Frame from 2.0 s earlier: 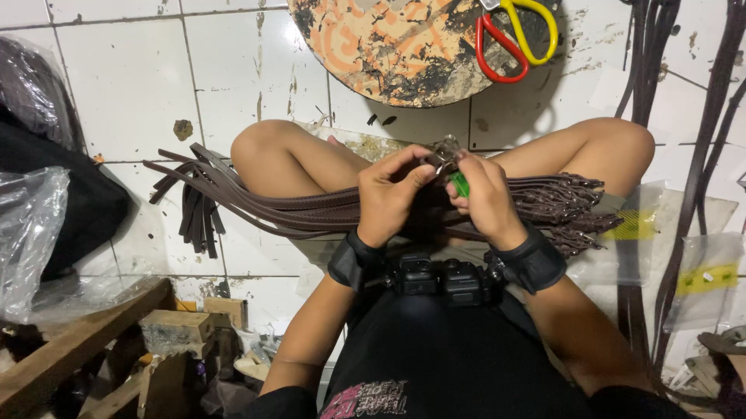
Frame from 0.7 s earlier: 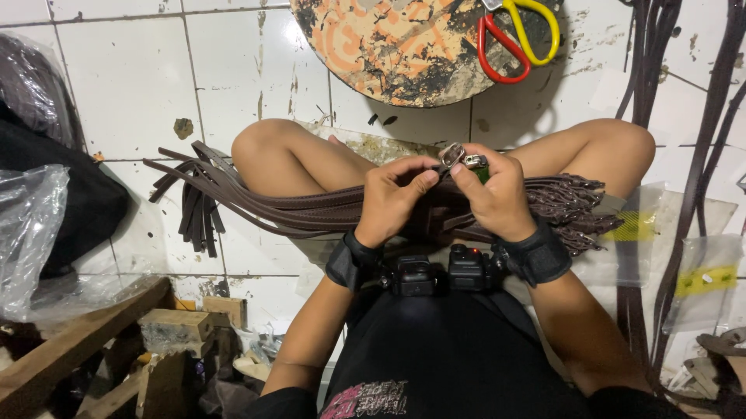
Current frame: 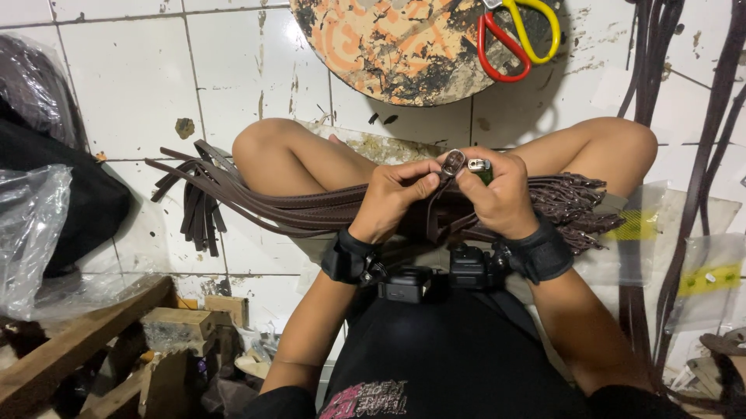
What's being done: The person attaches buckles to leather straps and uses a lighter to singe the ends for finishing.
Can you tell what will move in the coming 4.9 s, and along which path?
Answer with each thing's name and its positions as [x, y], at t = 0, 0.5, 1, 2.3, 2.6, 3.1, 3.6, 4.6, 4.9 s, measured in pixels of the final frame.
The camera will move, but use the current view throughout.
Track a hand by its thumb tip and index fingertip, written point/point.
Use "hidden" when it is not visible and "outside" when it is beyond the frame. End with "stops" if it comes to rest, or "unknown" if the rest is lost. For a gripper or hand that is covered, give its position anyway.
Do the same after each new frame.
green lighter: [481, 170] [481, 172] [484, 156] [457, 185] [457, 185] [472, 171] [467, 175] [469, 185] [466, 196]
brown leather strap with buckle: [438, 192] [439, 198] [430, 198] [438, 171] [438, 171] [433, 168] [427, 164] [430, 180] [430, 191]
left hand: [436, 179]/[444, 177] [435, 184]/[443, 184] [428, 176]/[434, 163] [428, 172]/[428, 161] [428, 171]/[429, 161] [428, 173]/[431, 155] [424, 167]/[430, 148] [426, 192]/[432, 170] [423, 206]/[432, 179]
right hand: [459, 170]/[447, 162] [458, 177]/[447, 170] [473, 166]/[460, 159] [463, 161]/[453, 173] [462, 161]/[452, 172] [445, 170]/[447, 164] [438, 175]/[444, 159] [441, 186]/[446, 174] [440, 204]/[443, 187]

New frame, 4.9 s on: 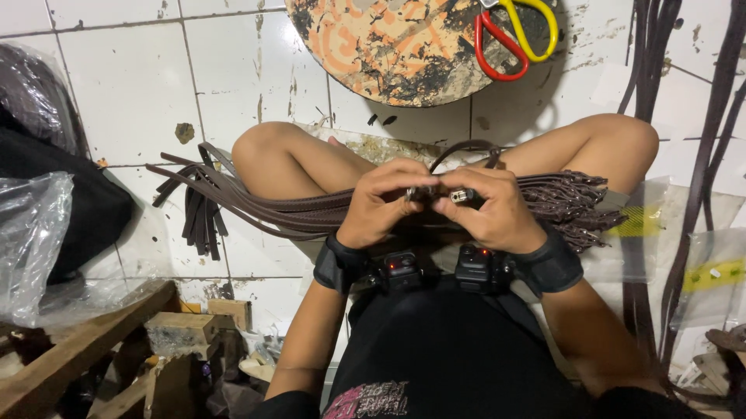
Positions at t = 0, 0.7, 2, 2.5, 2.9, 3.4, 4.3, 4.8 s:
green lighter: [465, 197] [467, 198] [651, 171] outside outside [724, 204] [492, 199] [556, 194]
brown leather strap with buckle: [429, 192] [429, 198] [504, 163] [546, 155] [548, 151] [542, 152] [464, 183] [418, 153]
left hand: [422, 206]/[431, 180] [426, 209]/[433, 190] [434, 162]/[428, 162] [407, 169]/[418, 147] [408, 164]/[422, 146] [417, 181]/[427, 158] [441, 186]/[443, 171] [308, 135]/[315, 119]
right hand: [439, 204]/[442, 188] [444, 209]/[446, 194] [624, 158]/[632, 163] outside outside/[741, 216] outside/[741, 186] [470, 200]/[475, 171] [528, 191]/[536, 170]

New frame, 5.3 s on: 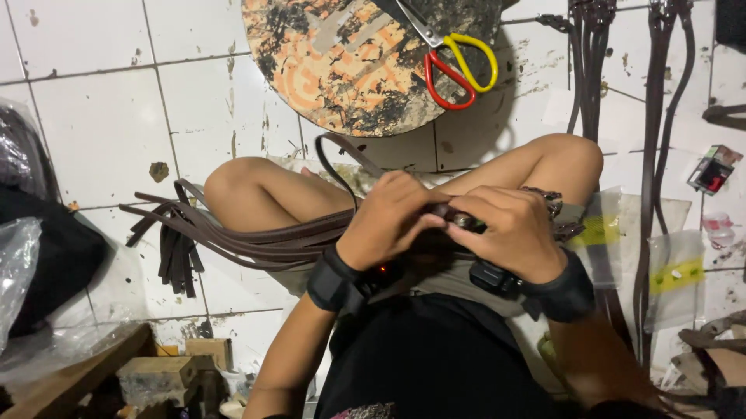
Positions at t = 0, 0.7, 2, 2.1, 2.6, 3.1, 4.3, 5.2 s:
green lighter: [469, 222] [503, 242] hidden hidden hidden outside [533, 228] [540, 231]
brown leather strap with buckle: [356, 155] [437, 221] [412, 190] [414, 192] outside outside hidden hidden
left hand: [441, 222]/[440, 197] [428, 230]/[422, 209] [167, 194]/[176, 210] [162, 192]/[170, 208] outside outside [464, 216]/[466, 212] [479, 221]/[480, 217]

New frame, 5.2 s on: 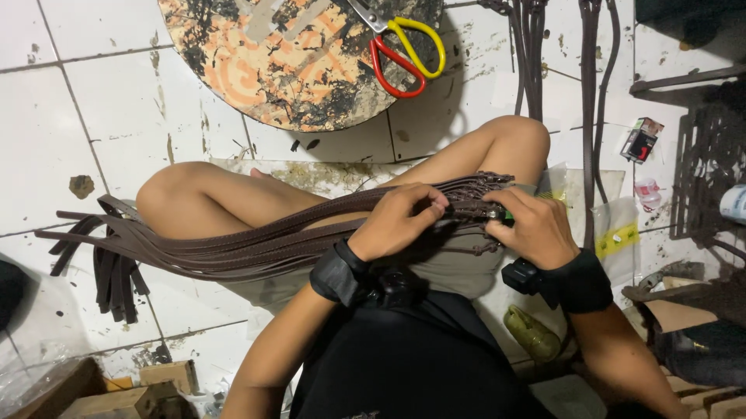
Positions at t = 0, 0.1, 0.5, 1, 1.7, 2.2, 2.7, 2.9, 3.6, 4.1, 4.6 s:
green lighter: [499, 214] [500, 216] [501, 217] [525, 196] [448, 169] [444, 168] [426, 182] [425, 189] stops
brown leather strap with buckle: [466, 207] [466, 207] [468, 211] [471, 188] [398, 163] [412, 170] [406, 171] stops
left hand: [440, 209]/[440, 205] [443, 212]/[444, 202] [447, 229]/[458, 203] [443, 205]/[451, 191] [394, 184]/[396, 174] [403, 192]/[406, 175] [401, 192]/[402, 172] [404, 191]/[404, 170] [403, 191]/[403, 169] [400, 188]/[398, 166] [401, 189]/[393, 165]
right hand: [490, 221]/[490, 197] [491, 220]/[489, 197] [487, 220]/[487, 201] [495, 197]/[500, 178] [427, 168]/[424, 147] [423, 168]/[417, 164] [433, 168]/[421, 180] [434, 171]/[418, 173] stops

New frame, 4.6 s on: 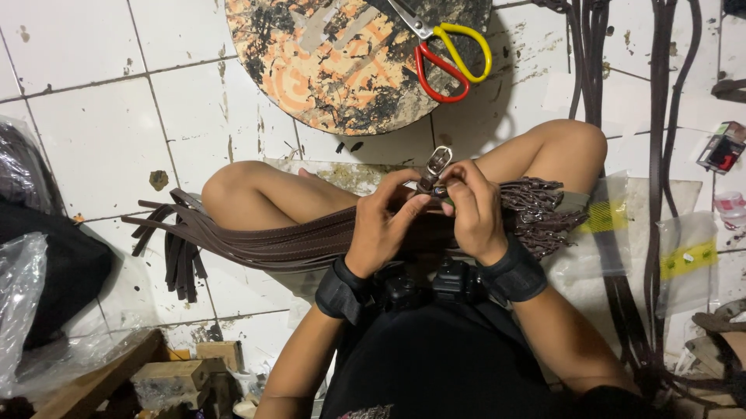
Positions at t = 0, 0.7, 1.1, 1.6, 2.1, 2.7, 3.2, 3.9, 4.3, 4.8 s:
green lighter: [445, 197] [447, 199] [447, 191] [443, 182] [434, 191] [435, 186] [439, 187] [444, 187] [443, 184] [455, 188]
brown leather strap with buckle: [429, 182] [432, 184] [428, 183] [415, 181] [412, 182] [410, 178] [417, 184] [423, 186] [423, 185] [413, 180]
right hand: [456, 179]/[446, 178] [454, 177]/[448, 183] [451, 179]/[445, 175] [451, 177]/[436, 178] [447, 180]/[435, 181] [447, 176]/[438, 177] [450, 175]/[444, 177] [448, 175]/[444, 178] [449, 173]/[445, 177] [441, 176]/[439, 175]

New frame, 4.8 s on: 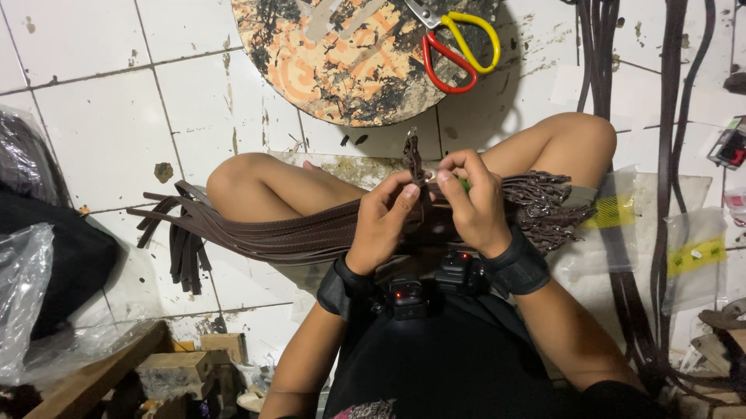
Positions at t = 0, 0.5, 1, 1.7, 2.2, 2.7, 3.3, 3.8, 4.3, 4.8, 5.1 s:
green lighter: [459, 183] [450, 178] [465, 176] [488, 186] [553, 171] [544, 171] [542, 186] [522, 185] [484, 183] [483, 191] [493, 177]
brown leather strap with buckle: [417, 175] [419, 178] [427, 189] [441, 189] [462, 185] [457, 188] [453, 190] [457, 190] [446, 186] [445, 192] [446, 192]
left hand: [415, 188]/[425, 180] [415, 190]/[424, 177] [413, 194]/[435, 190] [438, 203]/[445, 194] [429, 214]/[432, 201] [429, 226]/[427, 204] [422, 212]/[427, 197] [437, 210]/[445, 192] [439, 200]/[440, 180] [440, 200]/[439, 192] [437, 200]/[443, 184]
right hand: [445, 170]/[444, 169] [449, 171]/[440, 175] [442, 175]/[442, 173] [459, 176]/[462, 171] [504, 162]/[507, 160] [506, 162]/[506, 154] [501, 180]/[504, 159] [493, 189]/[487, 170] [462, 192]/[451, 169] [458, 194]/[445, 178] [462, 182]/[451, 166]

